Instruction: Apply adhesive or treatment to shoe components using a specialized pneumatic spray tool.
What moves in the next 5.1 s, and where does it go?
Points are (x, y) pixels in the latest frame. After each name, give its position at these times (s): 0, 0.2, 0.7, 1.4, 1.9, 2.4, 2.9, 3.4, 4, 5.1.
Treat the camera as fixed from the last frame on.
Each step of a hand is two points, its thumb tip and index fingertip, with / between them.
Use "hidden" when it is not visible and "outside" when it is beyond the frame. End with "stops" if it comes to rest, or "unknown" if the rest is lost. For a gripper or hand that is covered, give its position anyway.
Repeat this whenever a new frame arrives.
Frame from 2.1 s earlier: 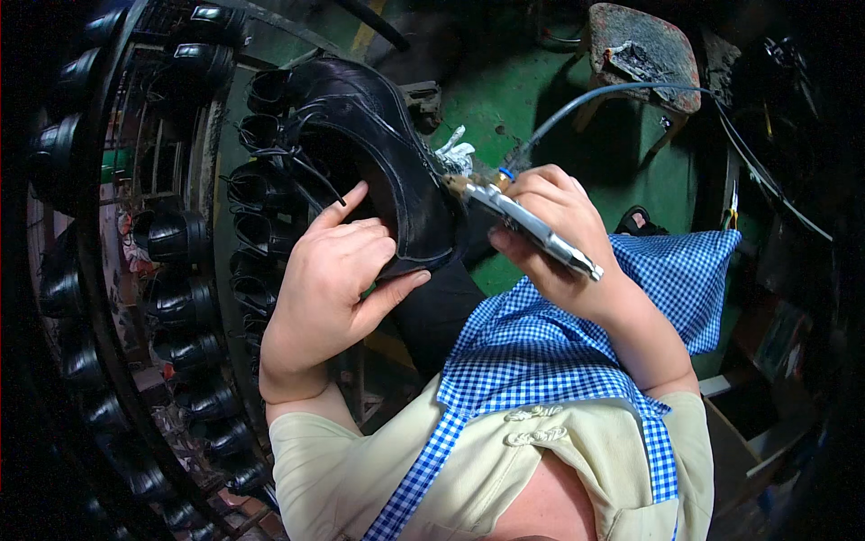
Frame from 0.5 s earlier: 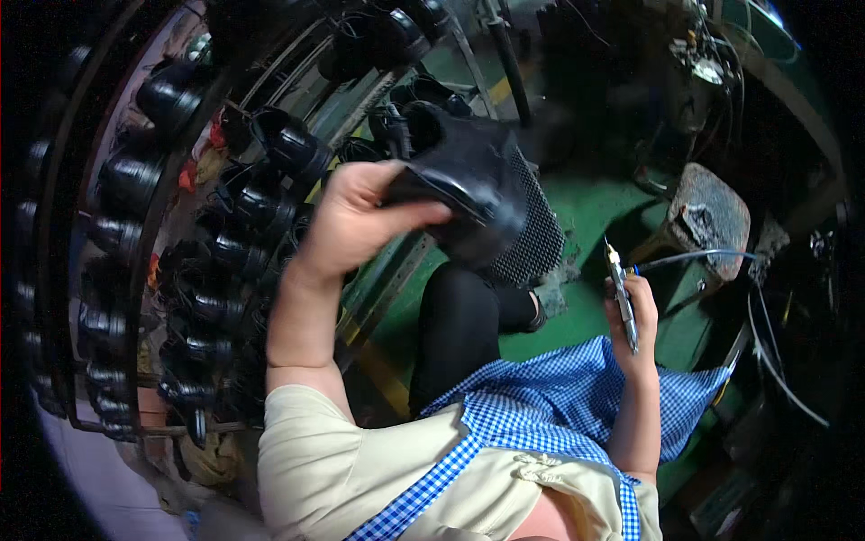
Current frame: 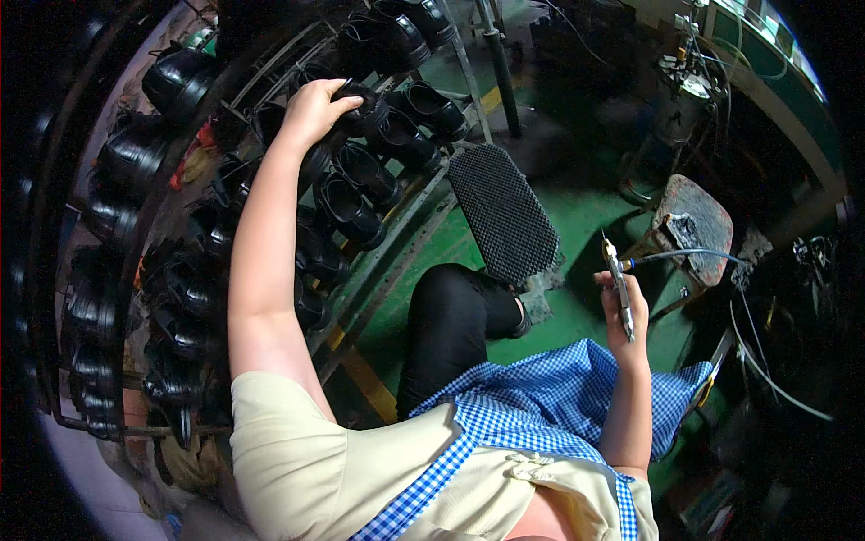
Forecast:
pneumatic spray gun: (619, 287) (626, 279) (645, 243) (594, 266) (554, 297) (579, 306) (541, 312) (543, 302) (544, 305) (575, 321)
left hand: (359, 93)/(345, 81) (348, 89)/(334, 61) (512, 288)/(503, 250) (506, 293)/(499, 280) (529, 297)/(549, 292) (574, 277)/(585, 281) (540, 286)/(545, 287) (544, 277)/(546, 277) (543, 280)/(548, 278) (570, 319)/(580, 301)
right hand: (603, 292)/(603, 280) (613, 284)/(606, 269) (639, 252)/(610, 229) (575, 272)/(567, 251) (550, 311)/(567, 282) (660, 355)/(674, 346) (719, 370)/(717, 375) (725, 362)/(725, 368) (725, 364)/(725, 367) (712, 379)/(714, 373)

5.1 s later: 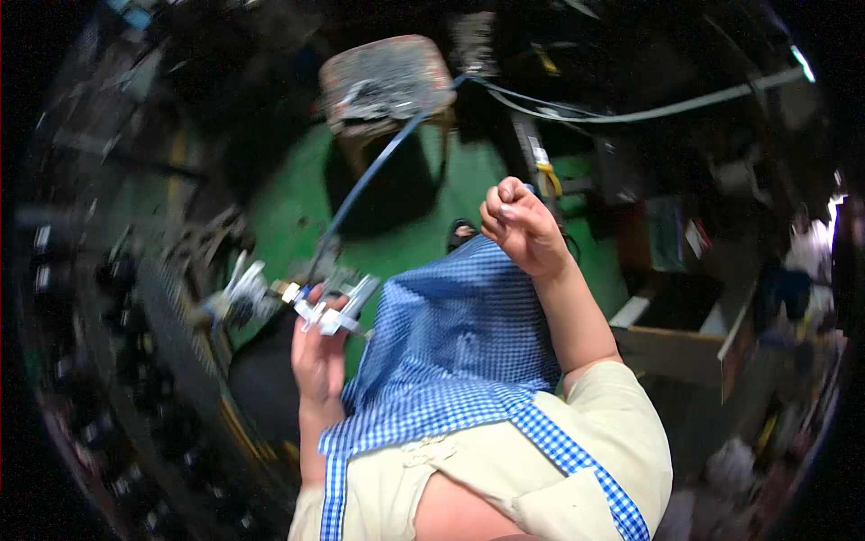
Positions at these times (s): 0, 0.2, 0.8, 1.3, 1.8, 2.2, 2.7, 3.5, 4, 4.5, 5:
pneumatic spray gun: (324, 311) (337, 301) (291, 274) (279, 246) (279, 253) (277, 274) (288, 254) (280, 266) (299, 243) (300, 291) (290, 300)
black leather shoe: hidden hidden (55, 293) (55, 293) (55, 293) (55, 293) (59, 299) (65, 309) (63, 370) (150, 356) (160, 350)
left hand: (313, 322)/(316, 288) (327, 312)/(336, 281) (136, 368)/(118, 354) (67, 338)/(72, 352) (73, 343)/(83, 347) (69, 358)/(68, 350) (85, 335)/(76, 322) (60, 289)/(58, 293) (62, 378)/(55, 354) (218, 422)/(176, 397) (210, 440)/(197, 431)
right hand: (505, 209)/(504, 198) (407, 268)/(400, 255) (287, 289)/(278, 269) (273, 268)/(273, 246) (274, 268)/(273, 251) (274, 293)/(271, 265) (285, 267)/(282, 245) (274, 281)/(273, 257) (294, 265)/(293, 243) (302, 303)/(307, 285) (303, 305)/(291, 294)

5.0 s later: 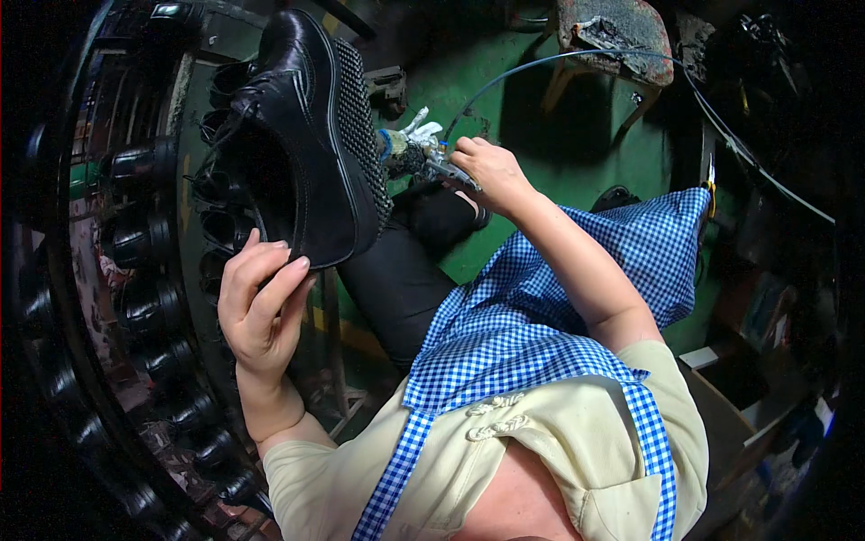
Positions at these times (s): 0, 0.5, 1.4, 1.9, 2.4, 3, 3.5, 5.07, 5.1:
pneumatic spray gun: (450, 169) (498, 182) (446, 154) (450, 178) (482, 227) (515, 228) (509, 147) (529, 213) (525, 213)
black leather shoe: (300, 142) (306, 145) (301, 150) (301, 151) (308, 154) (337, 141) (369, 88) (332, 141) (332, 140)
black mesh swivel shoe platform: (357, 128) (355, 114) (351, 98) (353, 99) (365, 104) (378, 83) hidden (383, 95) (383, 93)
left hand: (308, 280)/(306, 261) (315, 269)/(327, 249) (311, 278)/(320, 259) (311, 274)/(326, 253) (320, 259)/(342, 234) (361, 201)/(374, 142) (383, 72)/(363, 31) (355, 210)/(393, 161) (353, 212)/(392, 163)
right hand: (462, 181)/(456, 164) (468, 202)/(484, 189) (408, 178)/(420, 172) (417, 204)/(437, 192) (464, 252)/(473, 219) (486, 245)/(506, 217) (476, 163)/(499, 141) (503, 232)/(518, 200) (498, 236)/(514, 205)

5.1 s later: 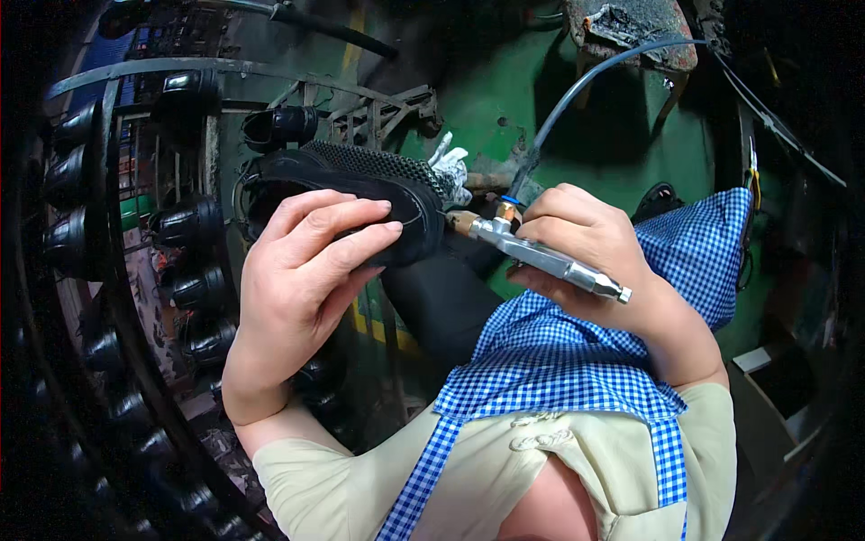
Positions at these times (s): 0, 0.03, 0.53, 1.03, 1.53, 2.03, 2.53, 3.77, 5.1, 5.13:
pneumatic spray gun: (537, 254) (534, 254) (521, 254) (518, 224) (485, 146) (446, 155) (449, 178) (507, 257) (564, 167) (557, 157)
black leather shoe: (349, 203) (349, 201) (348, 201) (371, 183) (347, 186) (336, 201) (334, 196) (351, 219) (414, 132) (412, 125)
black mesh swivel shoe platform: (378, 162) (379, 161) (376, 161) (416, 136) (402, 140) (391, 143) (391, 114) (363, 127) hidden hidden
left hand: (372, 269)/(395, 227) (371, 271)/(394, 229) (367, 251)/(389, 203) (367, 192)/(384, 138) (360, 101)/(349, 73) (329, 76)/(310, 70) (223, 124)/(221, 99) (365, 335)/(385, 318) (437, 141)/(402, 84) (434, 126)/(395, 75)
right hand: (515, 274)/(523, 245) (510, 277)/(519, 250) (499, 272)/(507, 244) (495, 237)/(504, 215) (456, 159)/(472, 148) (425, 167)/(438, 156) (429, 190)/(438, 176) (487, 282)/(501, 262) (534, 183)/(551, 169) (528, 165)/(543, 154)

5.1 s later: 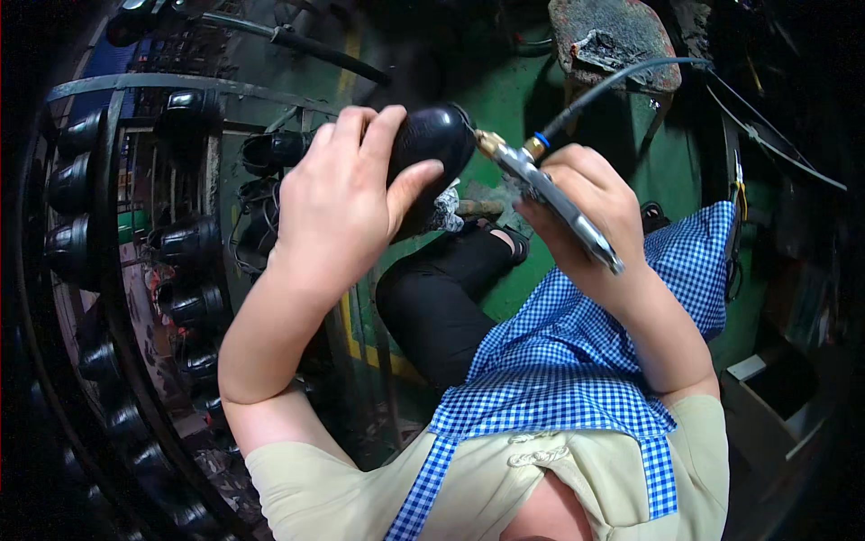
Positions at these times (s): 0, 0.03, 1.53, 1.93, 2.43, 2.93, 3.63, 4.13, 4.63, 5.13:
pneumatic spray gun: (547, 193) (541, 184) (407, 258) (422, 293) (480, 214) (506, 247) (477, 275) (463, 266) (472, 207) (499, 218)
black leather shoe: (406, 162) (404, 156) (317, 212) (321, 217) (318, 221) (326, 235) (329, 230) (333, 228) (339, 227) (323, 221)
black mesh swivel shoe platform: hidden hidden (373, 180) (374, 193) (377, 214) (385, 201) (379, 189) (383, 186) (393, 198) (378, 206)
left hand: (428, 172)/(395, 117) (424, 157)/(388, 108) (313, 90)/(278, 101) (329, 81)/(280, 110) (230, 276)/(230, 260) (365, 341)/(340, 322) (383, 330)/(354, 321) (383, 333)/(354, 324) (378, 338)/(356, 326) (378, 337)/(341, 319)
right hand: (519, 210)/(534, 196) (513, 193)/(527, 182) (396, 267)/(402, 251) (419, 305)/(418, 285) (472, 224)/(481, 207) (489, 263)/(497, 246) (459, 302)/(462, 279) (445, 289)/(453, 271) (465, 215)/(475, 200) (498, 235)/(503, 214)

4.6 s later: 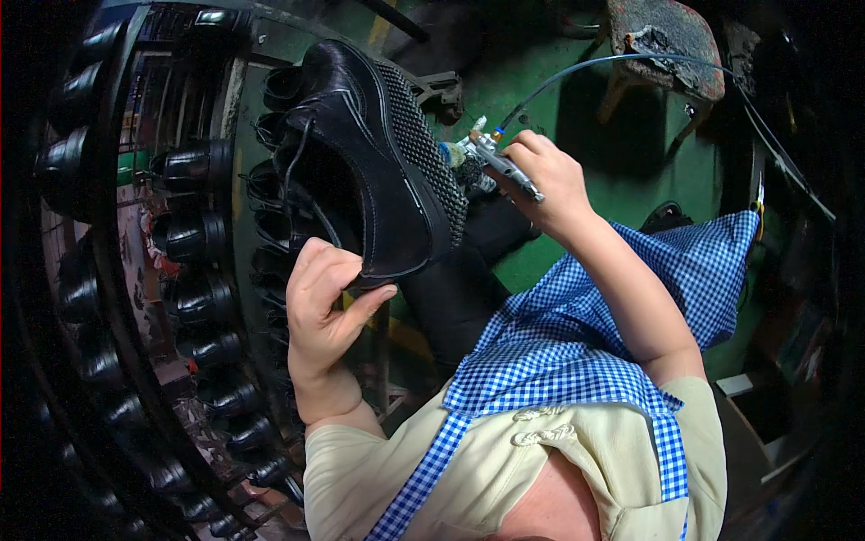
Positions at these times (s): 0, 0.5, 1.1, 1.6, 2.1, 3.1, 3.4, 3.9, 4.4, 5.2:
pneumatic spray gun: (506, 166) (531, 182) (556, 161) (559, 161) (557, 165) (541, 150) (507, 161) (579, 202) (571, 224) (527, 180)
black leather shoe: (365, 162) (348, 154) (215, 97) (219, 98) hidden hidden hidden hidden hidden hidden
black leather shoe: (219, 32) (219, 32) (219, 32) (219, 32) (233, 44) (343, 135) (355, 153) stops
black mesh swivel shoe platform: (422, 146) (404, 153) (404, 153) (404, 153) (404, 153) (404, 153) (442, 150) (430, 162) stops
left hand: (393, 290)/(370, 273) (393, 288)/(355, 263) (200, 107)/(191, 94) (215, 86)/(203, 92) (236, 31)/(199, 43) (383, 253)/(344, 237) (390, 264)/(357, 228) (391, 272)/(343, 252) (498, 181)/(528, 165) (550, 253)/(579, 246)
right hand: (497, 173)/(510, 159) (528, 199)/(536, 178) (549, 178)/(556, 162) (554, 178)/(559, 159) (555, 181)/(554, 158) (530, 173)/(532, 150) (500, 174)/(512, 161) (553, 221)/(561, 191) (551, 239)/(557, 207) (533, 171)/(524, 150)

